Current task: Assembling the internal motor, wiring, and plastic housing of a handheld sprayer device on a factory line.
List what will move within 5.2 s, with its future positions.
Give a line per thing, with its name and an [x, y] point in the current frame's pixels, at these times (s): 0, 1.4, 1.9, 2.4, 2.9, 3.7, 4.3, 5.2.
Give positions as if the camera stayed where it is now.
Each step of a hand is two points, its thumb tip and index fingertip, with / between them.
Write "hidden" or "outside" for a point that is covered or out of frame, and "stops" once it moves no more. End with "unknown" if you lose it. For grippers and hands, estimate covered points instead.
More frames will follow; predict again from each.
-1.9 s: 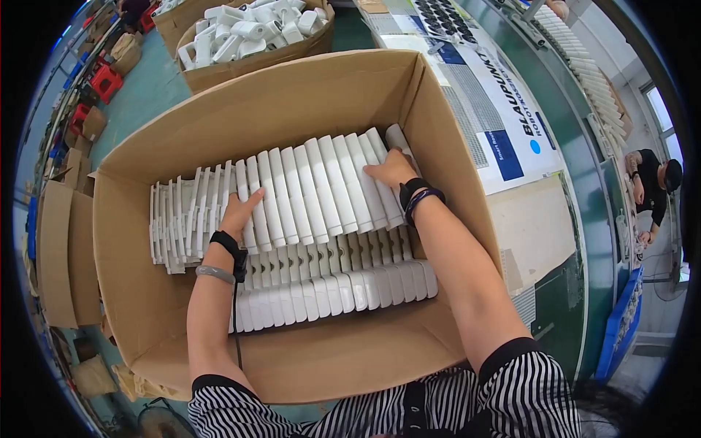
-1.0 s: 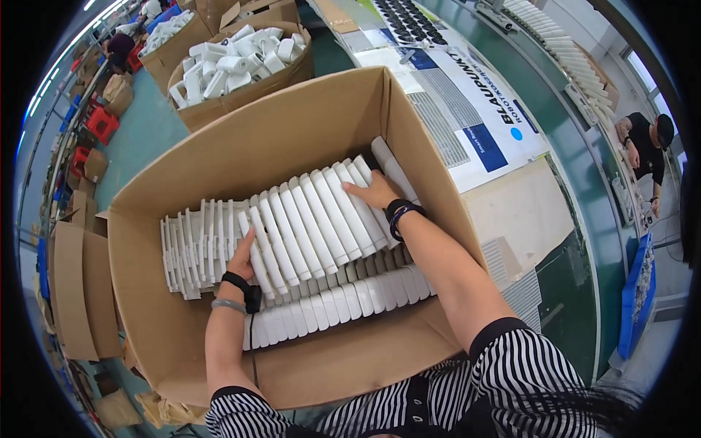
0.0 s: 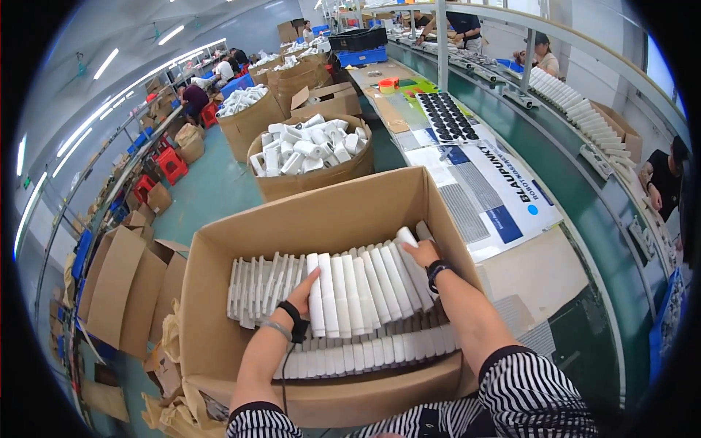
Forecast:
large bunch of white housing shells: [367, 287] [358, 293] [368, 293] [367, 297] [367, 297] [367, 253] [556, 240] [560, 269]
left hand: [318, 268]/[330, 276] [301, 285]/[321, 292] [309, 290]/[326, 297] [304, 290]/[321, 295] [312, 281]/[328, 287] [308, 261]/[312, 243] [582, 192]/[571, 195] [540, 235]/[530, 216]
right hand: [401, 244]/[412, 252] [390, 247]/[392, 257] [409, 235]/[395, 245] [405, 240]/[390, 246] [412, 240]/[396, 243] [428, 183]/[406, 185] [560, 230]/[545, 223] [600, 313]/[599, 305]

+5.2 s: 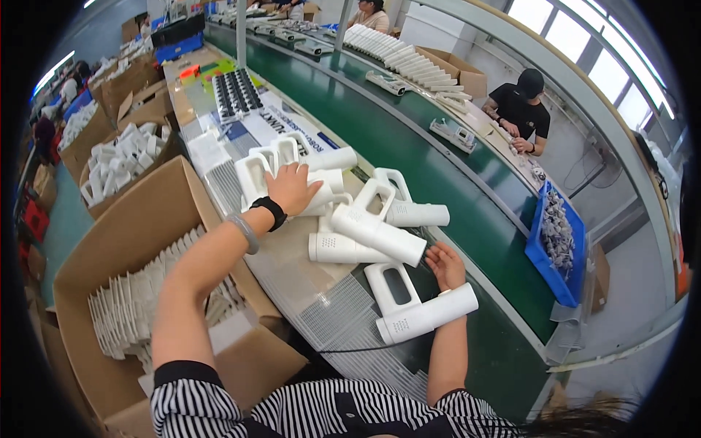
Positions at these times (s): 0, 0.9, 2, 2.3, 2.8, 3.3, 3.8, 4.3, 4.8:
large bunch of white housing shells: [356, 219] [314, 210] stops
medium bunch of white housing shells: [148, 296] [148, 296] [148, 296] [156, 306] [161, 296] [177, 287] [178, 301] [123, 257] [284, 191]
left hand: [322, 189]/[309, 172] [414, 338]/[438, 304] [170, 321]/[158, 324] [122, 304]/[116, 311] [124, 293]/[131, 306] [140, 280]/[153, 289] [151, 295]/[161, 295] [83, 261]/[104, 250] [255, 176]/[249, 136]
right hand: [440, 250]/[437, 242] [472, 260]/[470, 258] [408, 240]/[412, 222] [262, 270]/[251, 251] [180, 308]/[194, 285] [182, 274]/[200, 265] [176, 280]/[181, 288] [114, 230]/[118, 225] [339, 190]/[325, 165]

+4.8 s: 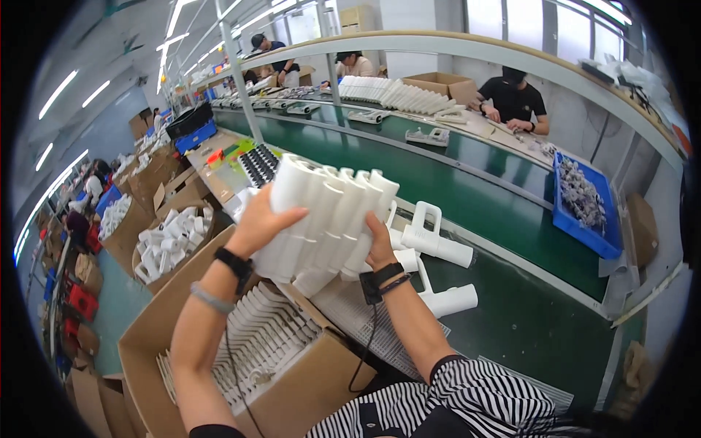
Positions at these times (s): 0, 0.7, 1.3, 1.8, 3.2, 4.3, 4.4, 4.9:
medium bunch of white housing shells: [326, 224] [358, 234] [325, 238] stops
loose white housing shell: [286, 288] [286, 288] [286, 288] [286, 288] [203, 293] [414, 239] [413, 249] [395, 293]
loose white housing shell: [269, 355] [269, 355] [269, 355] [269, 355] [204, 323] [383, 232] [383, 239] [395, 252]
left hand: [302, 213]/[290, 188] [340, 238]/[320, 211] [311, 217]/[300, 213] [231, 349]/[224, 357] [194, 327]/[208, 322] [370, 277]/[359, 232] [368, 278]/[359, 238] [361, 289]/[359, 277]
right hand: [368, 211]/[353, 198] [425, 280]/[418, 277] [424, 301]/[416, 299] [220, 306]/[228, 297] [244, 310]/[237, 294] [389, 256]/[386, 249] [396, 274]/[391, 267] [398, 321]/[388, 320]

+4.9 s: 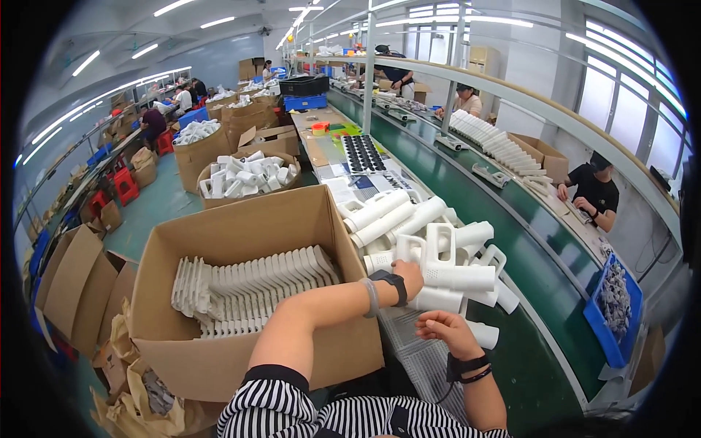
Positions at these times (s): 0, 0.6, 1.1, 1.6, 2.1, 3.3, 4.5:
small bunch of white housing shells: [193, 288] [193, 288] [193, 288] [203, 296] [210, 288] [236, 236] [507, 346]
left hand: [406, 289]/[408, 278] [419, 279]/[413, 273] [183, 241]/[175, 245] [182, 282]/[179, 292] [192, 284]/[195, 297] [221, 220]/[231, 227] [535, 373]/[541, 332]
right hand: [429, 323]/[420, 319] [422, 322]/[414, 320] [316, 269]/[308, 262] [228, 300]/[234, 302] [213, 287]/[227, 288] [248, 248]/[259, 229] [523, 358]/[513, 348]

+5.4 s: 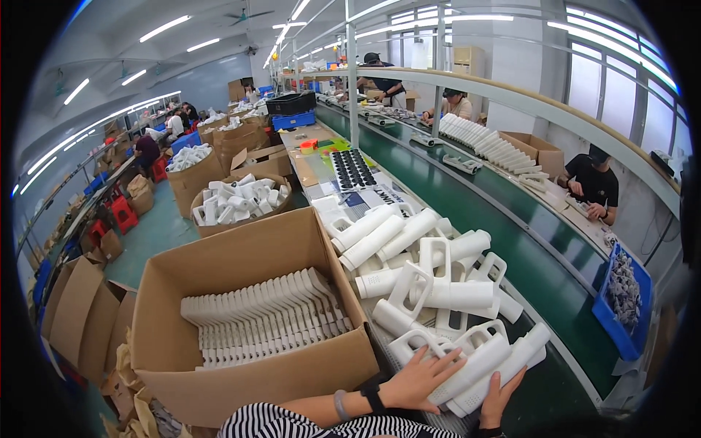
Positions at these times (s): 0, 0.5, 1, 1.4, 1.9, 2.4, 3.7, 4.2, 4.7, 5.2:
small bunch of white housing shells: [482, 364] [476, 336] [466, 344] [468, 341] [483, 343] [546, 410] stops
white sprayer housing half: hidden hidden hidden hidden hidden hidden [528, 425] [509, 427] [498, 421] [511, 436]
left hand: [436, 406]/[463, 357] [446, 368]/[457, 314] [430, 383]/[437, 343] [440, 376]/[447, 340] [409, 374]/[409, 342] [397, 352]/[389, 324] [485, 428]/[486, 431] [500, 395]/[499, 389] [472, 424]/[502, 404] outside/[515, 421]
right hand: [497, 375]/[523, 364] [501, 361]/[519, 352] [458, 399]/[498, 379] [452, 395]/[491, 376] [452, 409]/[472, 390] outside outside/[575, 427] outside unknown

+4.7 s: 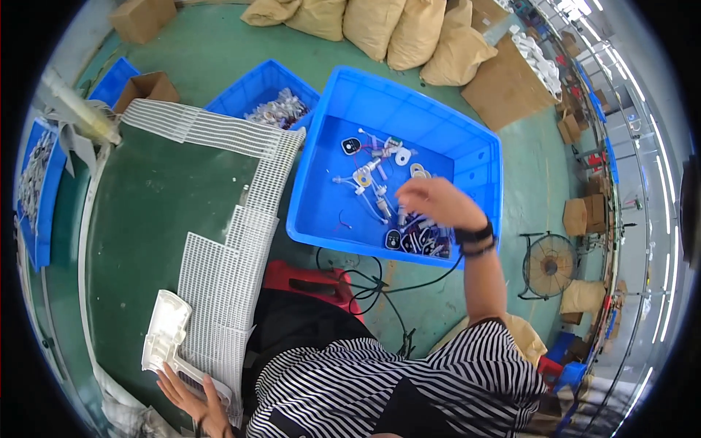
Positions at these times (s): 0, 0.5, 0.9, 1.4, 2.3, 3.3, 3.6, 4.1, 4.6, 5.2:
white sprayer housing half: [177, 345] [173, 330] [174, 323] [171, 325] [189, 350] stops
motor and wiring assembly: [382, 205] [374, 215] [421, 172] [475, 115] [146, 349] [146, 373] [140, 366] [161, 373] [163, 323] [160, 323]
left hand: [202, 373]/[164, 363] [200, 362]/[161, 346] [197, 362]/[167, 346] [213, 384]/[179, 349] [97, 364]/[92, 336] [117, 391]/[103, 357] [126, 397]/[108, 364] [145, 408]/[124, 386] [148, 373]/[139, 347] [153, 354]/[148, 347]
right hand: [405, 210]/[402, 206] [373, 227]/[382, 227] [423, 187]/[420, 191] [494, 117]/[451, 86] [209, 354]/[181, 330] [136, 348]/[122, 332] [158, 360]/[134, 334] [164, 370]/[139, 366] [193, 328]/[129, 245] [175, 324]/[147, 316]

